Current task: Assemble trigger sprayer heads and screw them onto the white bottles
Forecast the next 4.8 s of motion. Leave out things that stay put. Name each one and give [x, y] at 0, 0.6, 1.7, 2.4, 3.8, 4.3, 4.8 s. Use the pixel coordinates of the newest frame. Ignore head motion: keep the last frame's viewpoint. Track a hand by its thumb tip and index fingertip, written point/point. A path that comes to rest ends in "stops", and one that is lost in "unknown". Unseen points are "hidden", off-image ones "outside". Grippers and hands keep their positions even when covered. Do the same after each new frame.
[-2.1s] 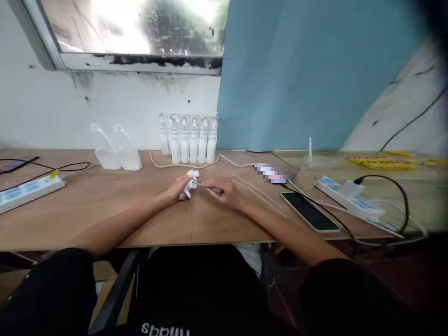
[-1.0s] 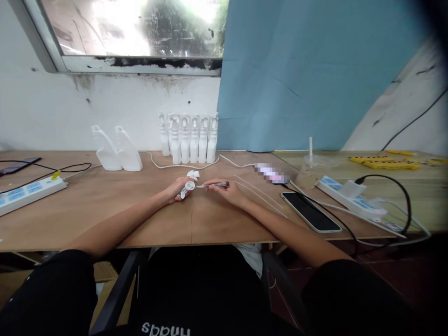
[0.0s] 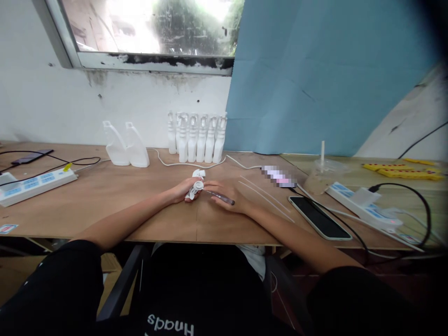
small screwdriver: [219, 196] [226, 190] [238, 181] [242, 176] hidden [287, 133] [257, 165]
white trigger sprayer head: [195, 189] [196, 184] [189, 175] stops
white plastic bottle: [183, 149] [183, 149] [185, 150] [206, 177] [197, 222] [123, 178] [109, 149]
white trigger sprayer head: [182, 120] [182, 120] [185, 120] [246, 146] [285, 149] [292, 117] [250, 161]
thin clear dip tube: hidden hidden hidden hidden hidden [280, 192] [236, 160]
left hand: [203, 178]/[202, 186] [200, 175]/[198, 174] [188, 149]/[178, 137] [196, 170]/[202, 164] [194, 201]/[223, 215] [112, 182]/[140, 167] [124, 155]/[100, 147]
right hand: [214, 199]/[204, 190] [218, 189]/[208, 181] [228, 177]/[222, 177] [230, 176]/[227, 167] [254, 171]/[242, 168] [300, 118]/[273, 129] [245, 165]/[251, 169]

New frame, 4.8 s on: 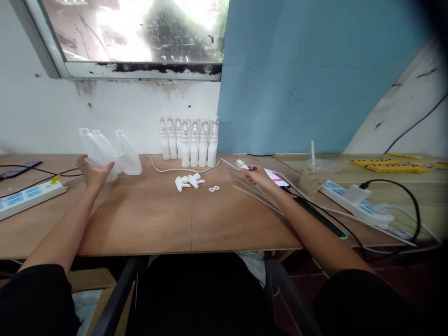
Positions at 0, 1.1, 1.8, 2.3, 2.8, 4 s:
small screwdriver: [251, 168] [246, 173] [215, 196] [221, 190] [222, 195] [220, 194]
white trigger sprayer head: [242, 165] [240, 168] [200, 184] [194, 183] [196, 185] [192, 196]
left hand: [115, 164]/[90, 157] [100, 162]/[87, 159] [204, 183]/[202, 183] [196, 179]/[196, 183] [201, 181]/[197, 184] [200, 187]/[195, 187]
right hand: [239, 168]/[244, 172] [239, 172]/[239, 172] [205, 193]/[203, 184] [211, 189]/[210, 187] [212, 192]/[210, 193] [208, 192]/[209, 196]

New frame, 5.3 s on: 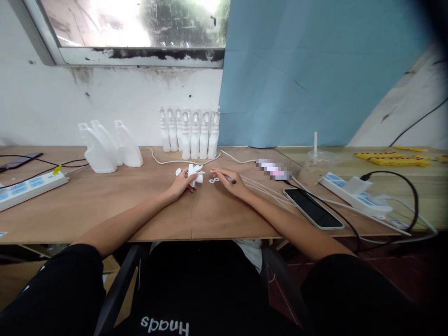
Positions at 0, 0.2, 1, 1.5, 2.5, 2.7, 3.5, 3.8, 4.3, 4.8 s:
small screwdriver: [227, 177] [234, 173] [239, 166] [220, 178] [343, 212] [347, 211] [359, 218] [362, 219] [326, 146] [258, 154]
white trigger sprayer head: [195, 175] [197, 177] [192, 184] stops
left hand: [200, 174]/[197, 173] [202, 181]/[199, 175] [195, 180]/[184, 183] [195, 179]/[181, 189] [228, 300]/[234, 295] [224, 268]/[226, 272] unknown
right hand: [218, 173]/[211, 175] [223, 167]/[219, 173] [230, 163]/[230, 169] [213, 178]/[211, 181] [327, 209]/[324, 202] [331, 210]/[331, 199] [342, 214]/[346, 208] [345, 215]/[351, 209] [313, 143]/[309, 142] [251, 146]/[247, 159]

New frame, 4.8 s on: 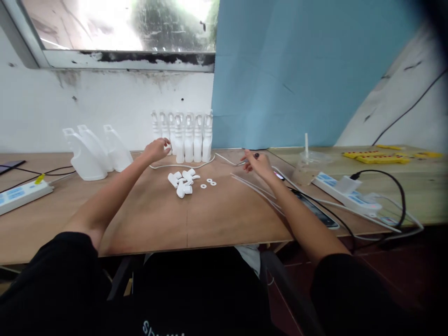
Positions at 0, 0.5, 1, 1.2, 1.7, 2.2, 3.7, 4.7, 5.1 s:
small screwdriver: [252, 157] [257, 158] [239, 147] [226, 145] hidden hidden hidden hidden hidden
white plastic bottle: [179, 149] [180, 151] [177, 147] [182, 159] [186, 166] [186, 168] [106, 141] [113, 155] [111, 158]
white trigger sprayer head: [178, 120] [179, 120] [201, 129] [216, 151] [224, 153] [224, 153] [247, 147] [235, 156] [230, 159]
thin clear dip tube: hidden hidden hidden hidden hidden hidden [223, 140] [217, 156] [217, 156]
left hand: [170, 151]/[169, 147] [184, 149]/[175, 137] [171, 158]/[172, 143] [174, 171]/[181, 159] [183, 179]/[184, 156] [180, 181]/[182, 158] [132, 149]/[108, 142] [126, 160]/[106, 153] [131, 168]/[125, 175]
right hand: [244, 149]/[241, 161] [249, 149]/[245, 159] [227, 149]/[227, 143] [210, 163]/[209, 144] [215, 157]/[219, 155] [213, 163]/[219, 151] [242, 145]/[251, 144] [229, 155]/[236, 152] [224, 159]/[230, 156]

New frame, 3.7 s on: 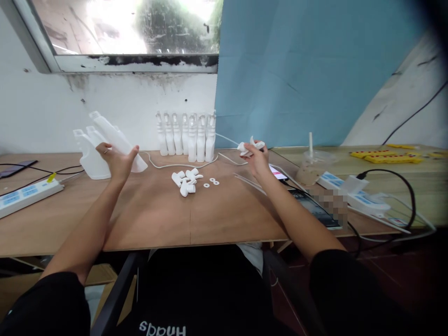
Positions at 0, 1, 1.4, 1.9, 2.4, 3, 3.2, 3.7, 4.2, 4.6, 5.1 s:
small screwdriver: hidden hidden hidden hidden hidden [227, 184] [293, 186] [369, 200] [365, 203] [330, 193] [207, 183]
white plastic bottle: [115, 141] [121, 154] [119, 157] stops
white trigger sprayer head: [251, 147] [239, 156] [234, 159] [232, 159] [230, 159] [192, 189] [189, 190] [185, 186] stops
thin clear dip tube: [226, 139] [220, 155] [221, 155] [220, 155] [222, 159] [226, 167] [228, 169] [220, 163] [222, 162] [227, 166] [241, 176]
left hand: [138, 149]/[116, 142] [132, 159]/[113, 153] [137, 168]/[131, 174] [137, 170]/[132, 176] unknown
right hand: [246, 144]/[255, 144] [232, 154]/[240, 151] [227, 158]/[234, 155] [226, 159]/[232, 156] [224, 156]/[233, 160] [215, 196]/[210, 182] [270, 192]/[269, 182] [334, 200]/[341, 205] [339, 201]/[338, 209] [300, 197]/[312, 197] [203, 187]/[197, 185]

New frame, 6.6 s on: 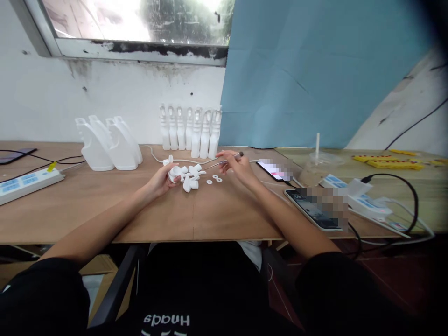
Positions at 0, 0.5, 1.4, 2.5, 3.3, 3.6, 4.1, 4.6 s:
small screwdriver: [230, 159] [209, 177] [214, 180] [206, 189] [223, 173] [233, 165] [346, 194] [333, 189]
white trigger sprayer head: [172, 170] [175, 174] [182, 188] [180, 173] [169, 168] [169, 171] [170, 177] [171, 177]
left hand: [180, 165]/[176, 171] [185, 170]/[182, 175] [191, 181]/[191, 183] [183, 169]/[189, 172] [178, 169]/[171, 164] [176, 171]/[168, 164] [175, 173]/[167, 174] [177, 173]/[169, 177]
right hand: [226, 150]/[217, 156] [201, 180]/[196, 177] [203, 175]/[204, 183] [196, 186]/[190, 187] [211, 171]/[210, 178] [222, 163]/[223, 171] [321, 188]/[327, 201] [302, 183]/[305, 191]

